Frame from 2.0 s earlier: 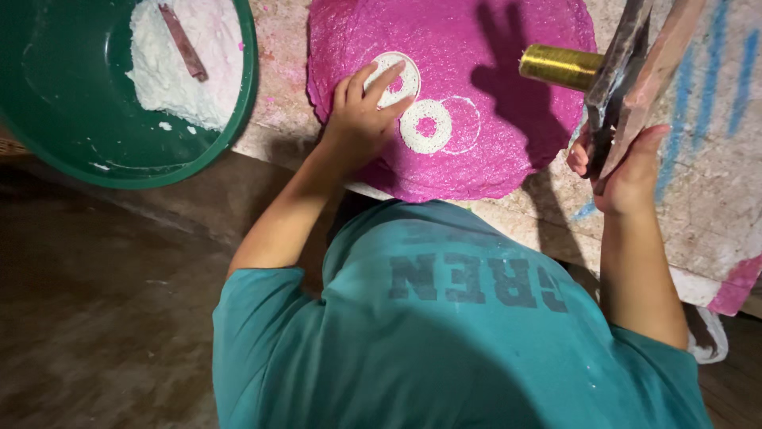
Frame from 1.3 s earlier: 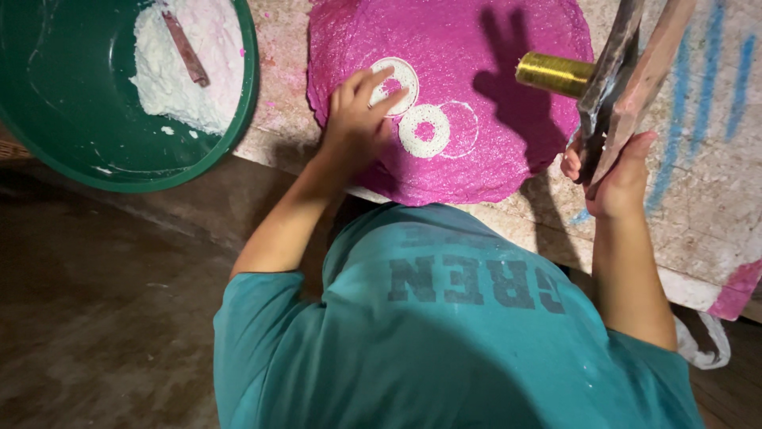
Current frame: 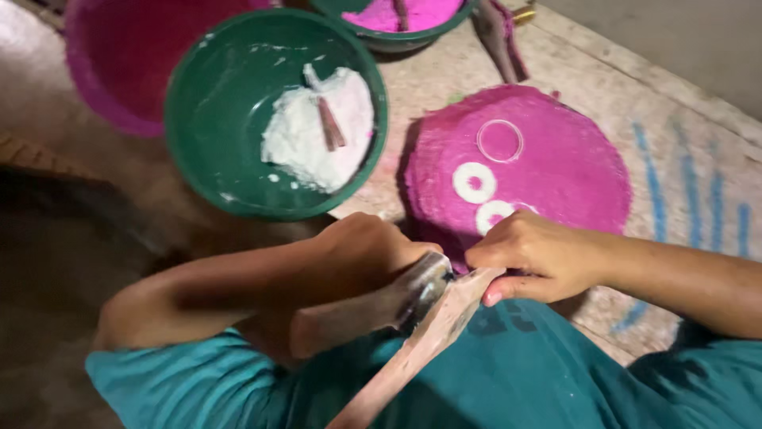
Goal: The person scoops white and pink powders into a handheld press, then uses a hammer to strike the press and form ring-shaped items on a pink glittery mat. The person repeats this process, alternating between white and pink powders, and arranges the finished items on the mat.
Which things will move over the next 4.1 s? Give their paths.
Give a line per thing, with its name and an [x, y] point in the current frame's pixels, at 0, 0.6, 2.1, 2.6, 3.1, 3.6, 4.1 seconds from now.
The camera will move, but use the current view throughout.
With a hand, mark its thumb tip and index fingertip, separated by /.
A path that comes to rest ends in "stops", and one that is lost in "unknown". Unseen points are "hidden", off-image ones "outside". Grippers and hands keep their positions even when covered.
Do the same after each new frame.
wooden hand press with brass cylinder: [426, 300] [212, 88] [228, 67] [246, 78] [235, 70] [217, 54] [175, 6]
wooden-handled knife: [324, 107] hidden [364, 86] [315, 90] [324, 94] [333, 82] [317, 108]
left hand: [403, 303]/[435, 276] [217, 114]/[245, 111] [232, 52]/[207, 7] [264, 96]/[251, 62] [244, 71]/[236, 38] [239, 57]/[212, 20] [209, 13]/outside
right hand: [488, 307]/[497, 283] outside [361, 73]/[346, 74] [287, 71]/[279, 56] [307, 75]/[295, 58] [303, 63]/[273, 34] [287, 96]/[265, 63]

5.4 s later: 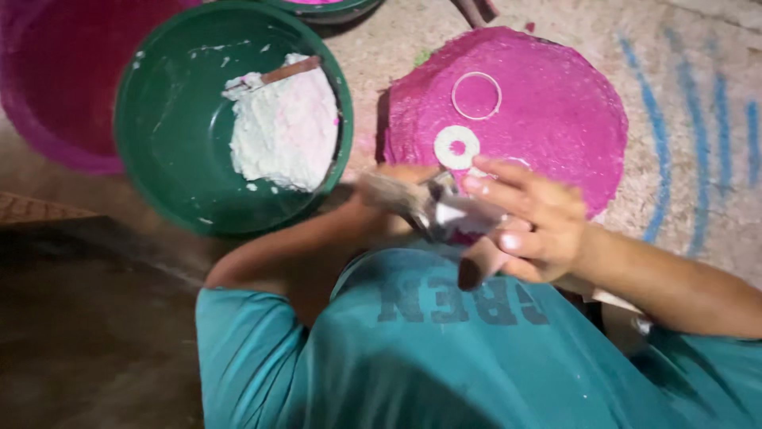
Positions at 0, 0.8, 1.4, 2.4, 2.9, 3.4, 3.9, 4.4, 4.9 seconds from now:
wooden hand press with brass cylinder: [443, 212] [671, 151] [685, 136] [556, 131] [551, 114] [546, 128] [697, 140] [717, 154] [677, 138]
round pink mat: [510, 131] [535, 136] [556, 152] [597, 144] [597, 144] [597, 144] [597, 144] [577, 143] [591, 145]
thin white hoop: [476, 95] [476, 95] [503, 141] [529, 142] [529, 142] [529, 142] [524, 150] [533, 94] [523, 111]
left hand: [460, 222]/[461, 192] [465, 112]/[450, 83] [491, 179]/[505, 158] unknown
right hand: [500, 241]/[507, 219] [690, 235]/[648, 179] [691, 216]/[656, 165] [606, 141]/[580, 178] [593, 130]/[591, 153] [599, 139]/[590, 169] outside/[684, 184] outside/[695, 208] [749, 183]/[646, 174]

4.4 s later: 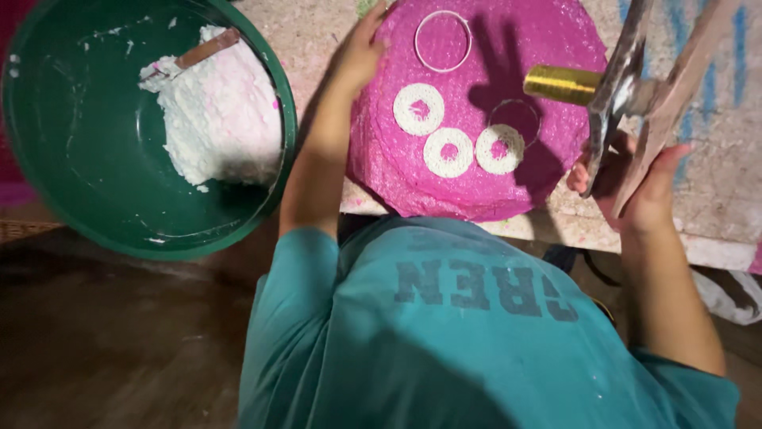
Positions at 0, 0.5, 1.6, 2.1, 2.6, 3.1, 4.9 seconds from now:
wooden hand press with brass cylinder: [621, 95] [580, 81] [436, 60] [431, 37] [496, 32] [622, 66] outside
thin white hoop: [443, 42] [419, 67] [417, 77] [417, 77] [417, 77] [433, 85] hidden
left hand: [390, 38]/[386, 3] [412, 109]/[411, 94] outside/[345, 11] unknown
right hand: [697, 152]/[605, 158] [649, 127]/[558, 124] [476, 63]/[497, 106] [464, 48]/[487, 67] [537, 40]/[556, 58] [668, 103]/[606, 105] [65, 5]/outside

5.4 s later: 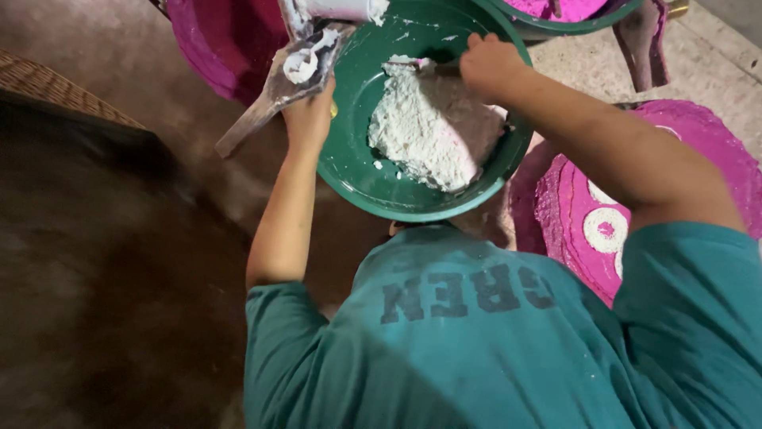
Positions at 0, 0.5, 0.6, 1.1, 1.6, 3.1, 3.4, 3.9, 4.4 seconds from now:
wooden hand press with brass cylinder: [304, 66] [308, 75] [337, 89] [381, 121] [333, 89] [354, 115] [383, 121] [339, 98] [294, 59]
wooden-handled knife: [441, 69] [471, 62] [481, 77] [433, 124] [417, 112] [443, 117] [410, 129] [399, 120] [403, 121]
left hand: [331, 79]/[313, 57] [327, 64]/[292, 35] [352, 78]/[323, 39] [395, 129]/[386, 85] [360, 98]/[348, 70] [384, 130]/[360, 71] [397, 133]/[378, 68] [353, 92]/[321, 50] [328, 74]/[316, 55]
right hand: [473, 79]/[472, 65] [513, 72]/[498, 52] [537, 79]/[509, 74] [488, 145]/[461, 116] [470, 149]/[435, 109] [511, 140]/[473, 108] [451, 140]/[439, 121] [437, 143]/[418, 116] [454, 142]/[436, 111]

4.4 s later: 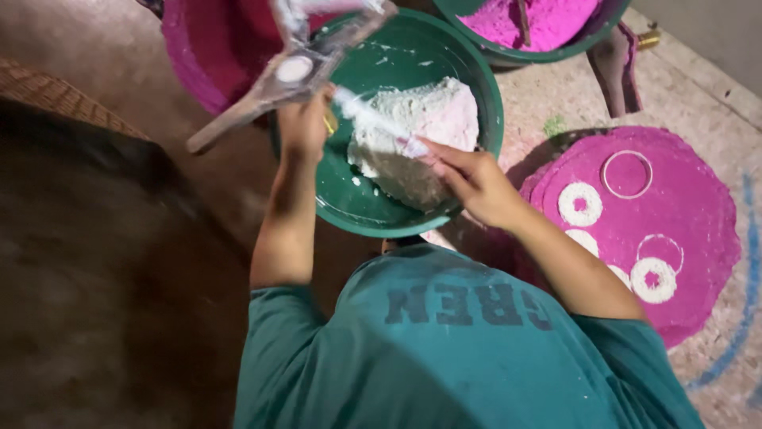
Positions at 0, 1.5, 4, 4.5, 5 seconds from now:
wooden hand press with brass cylinder: [298, 69] [751, 320] [670, 256] [665, 235] [741, 272]
wooden-handled knife: [399, 136] [476, 142] stops
round pink mat: [631, 229] [668, 266] [700, 275] stops
left hand: [330, 87]/[319, 68] [618, 208]/[633, 184] [594, 156]/[623, 170] unknown
right hand: [447, 159]/[431, 128] [742, 426]/[714, 349] [733, 286]/[676, 320] [711, 269]/[675, 285] outside/[760, 334]

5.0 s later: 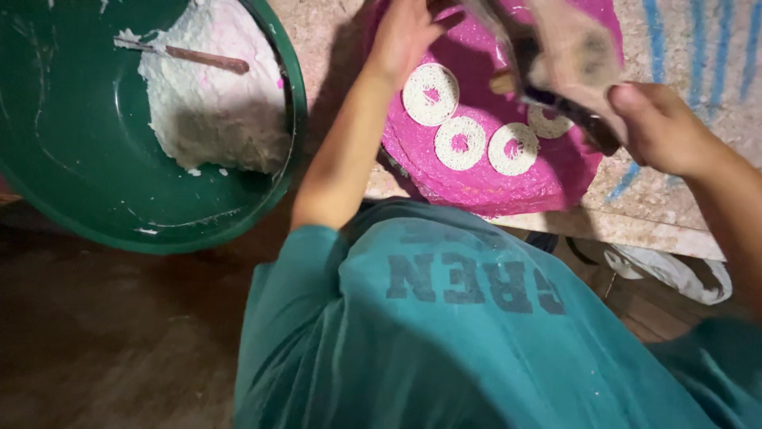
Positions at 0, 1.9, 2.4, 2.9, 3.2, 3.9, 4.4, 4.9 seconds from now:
wooden hand press with brass cylinder: [560, 66] [472, 11] [458, 9] outside [580, 16] [677, 138] [491, 200] [303, 330]
thin white hoop: [431, 94] [431, 94] [431, 94] [431, 94] [436, 32] [487, 91] [479, 87] [479, 87]
right hand: [614, 89]/[600, 124] [522, 8]/[527, 57] [507, 14]/[508, 65] outside/[546, 22] [620, 19]/[561, 38] [690, 199]/[620, 171] [550, 251]/[573, 184] [361, 332]/[379, 286]

